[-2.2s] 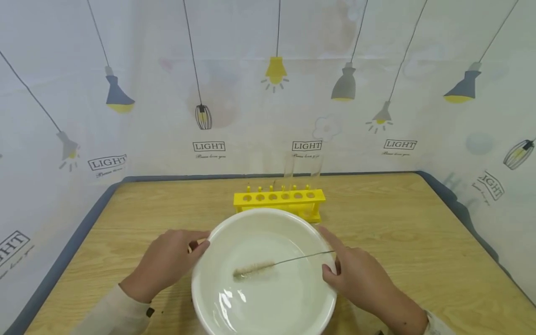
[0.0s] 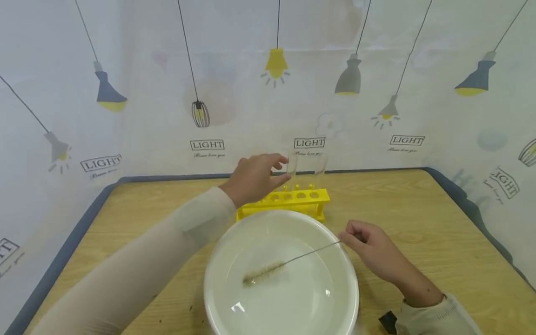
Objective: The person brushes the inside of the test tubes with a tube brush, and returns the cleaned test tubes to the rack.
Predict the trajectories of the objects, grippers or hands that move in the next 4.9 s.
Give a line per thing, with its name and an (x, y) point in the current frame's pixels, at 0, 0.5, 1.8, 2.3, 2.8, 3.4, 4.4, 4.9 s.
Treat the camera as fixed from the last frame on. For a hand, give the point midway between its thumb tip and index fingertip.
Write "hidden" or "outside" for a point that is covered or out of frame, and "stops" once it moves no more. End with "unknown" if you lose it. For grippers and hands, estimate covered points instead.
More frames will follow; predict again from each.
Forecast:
clear glass test tube: (291, 175) (289, 175) (285, 175) (285, 171) (280, 169) (274, 166) (238, 178) (219, 219)
yellow test tube rack: (282, 200) (282, 200) (282, 201) (281, 203) (280, 202) (271, 200) stops
left hand: (290, 171) (293, 173) (286, 180) (287, 173) (282, 173) (277, 170) (249, 176) (239, 210)

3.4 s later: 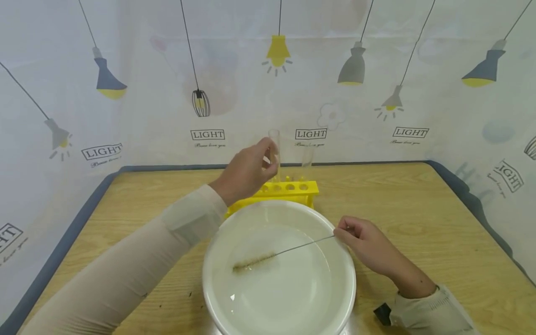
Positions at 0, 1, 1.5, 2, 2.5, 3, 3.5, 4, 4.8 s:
wire-handled tube brush: (287, 250) (288, 249) (287, 249) (289, 249) (297, 247) (310, 246) (313, 233) (316, 227) (315, 224)
clear glass test tube: (275, 157) (237, 169) (218, 209) (212, 231) (207, 242) (208, 246) stops
left hand: (277, 161) (249, 166) (238, 201) (238, 223) (235, 232) (239, 237) stops
right hand: (332, 232) (332, 230) (333, 231) (336, 232) (348, 225) (360, 214) (369, 206) (375, 204) (374, 203)

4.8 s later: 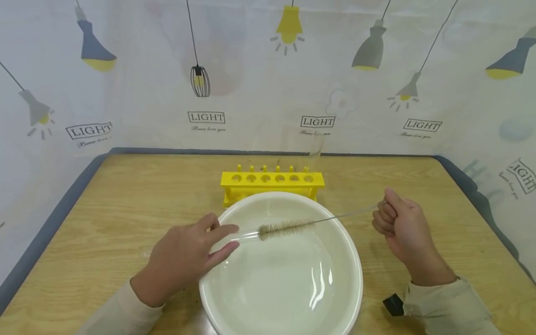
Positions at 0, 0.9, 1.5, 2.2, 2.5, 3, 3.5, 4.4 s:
wire-handled tube brush: (321, 221) (304, 226) (296, 229) (292, 229) (291, 230) (287, 231) stops
right hand: (387, 201) (365, 211) (355, 217) (352, 218) (351, 219) (348, 221) (344, 224) (350, 222)

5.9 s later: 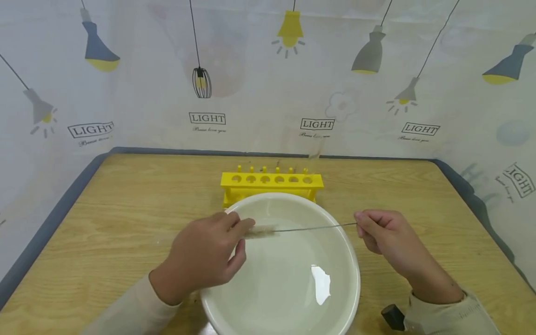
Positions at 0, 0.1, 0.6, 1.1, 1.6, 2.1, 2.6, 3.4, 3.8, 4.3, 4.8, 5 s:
wire-handled tube brush: (287, 230) (287, 230) (282, 239) (273, 243) (264, 245) (257, 246) (256, 246) (252, 248) (252, 249) (256, 246) (268, 241) (275, 239)
clear glass test tube: (216, 236) (218, 236) (231, 237) (232, 239) (232, 241) (234, 241) (234, 241) (231, 244) (227, 246) (225, 243) (231, 240) (240, 236)
left hand: (249, 229) (251, 228) (259, 232) (262, 235) (263, 237) (266, 239) (267, 241) (264, 242) (255, 246) (245, 245) (249, 241) (244, 238)
right hand: (354, 221) (353, 221) (344, 230) (339, 239) (331, 245) (324, 253) (320, 259) (322, 256) (322, 255) (327, 253) (338, 251) (346, 244)

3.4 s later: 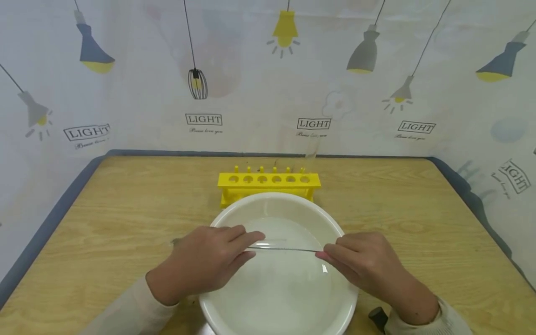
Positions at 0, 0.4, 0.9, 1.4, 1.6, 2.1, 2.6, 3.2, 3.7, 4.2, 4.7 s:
wire-handled tube brush: (250, 248) (249, 249) (253, 245) (265, 241) (273, 238) (273, 236) (274, 233) (277, 230) (282, 229) stops
clear glass test tube: (228, 244) (224, 246) (223, 244) (228, 240) (237, 236) (239, 235) (241, 232) (236, 231) (224, 230) (212, 227) (209, 228)
left hand: (261, 241) (252, 245) (243, 245) (246, 240) (242, 238) (245, 235) (247, 235) (243, 233) (240, 232) (234, 226) (236, 229)
right hand: (319, 255) (319, 254) (325, 251) (336, 250) (343, 242) (345, 241) (346, 235) (350, 231) (354, 228) (344, 228) (343, 224)

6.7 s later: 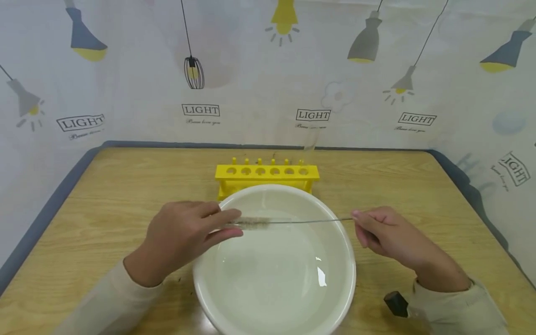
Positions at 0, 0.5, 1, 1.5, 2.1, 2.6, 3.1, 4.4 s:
wire-handled tube brush: (287, 222) (279, 228) (266, 237) (256, 238) (256, 237) (259, 235) (265, 233) (273, 229)
clear glass test tube: (214, 222) (233, 223) (239, 232) (240, 234) (239, 234) (236, 233) (231, 230) (217, 231)
left hand: (242, 222) (244, 223) (248, 229) (248, 233) (246, 236) (242, 235) (238, 232) (219, 236)
right hand: (355, 225) (348, 232) (333, 247) (325, 251) (325, 247) (327, 243) (330, 239) (332, 232)

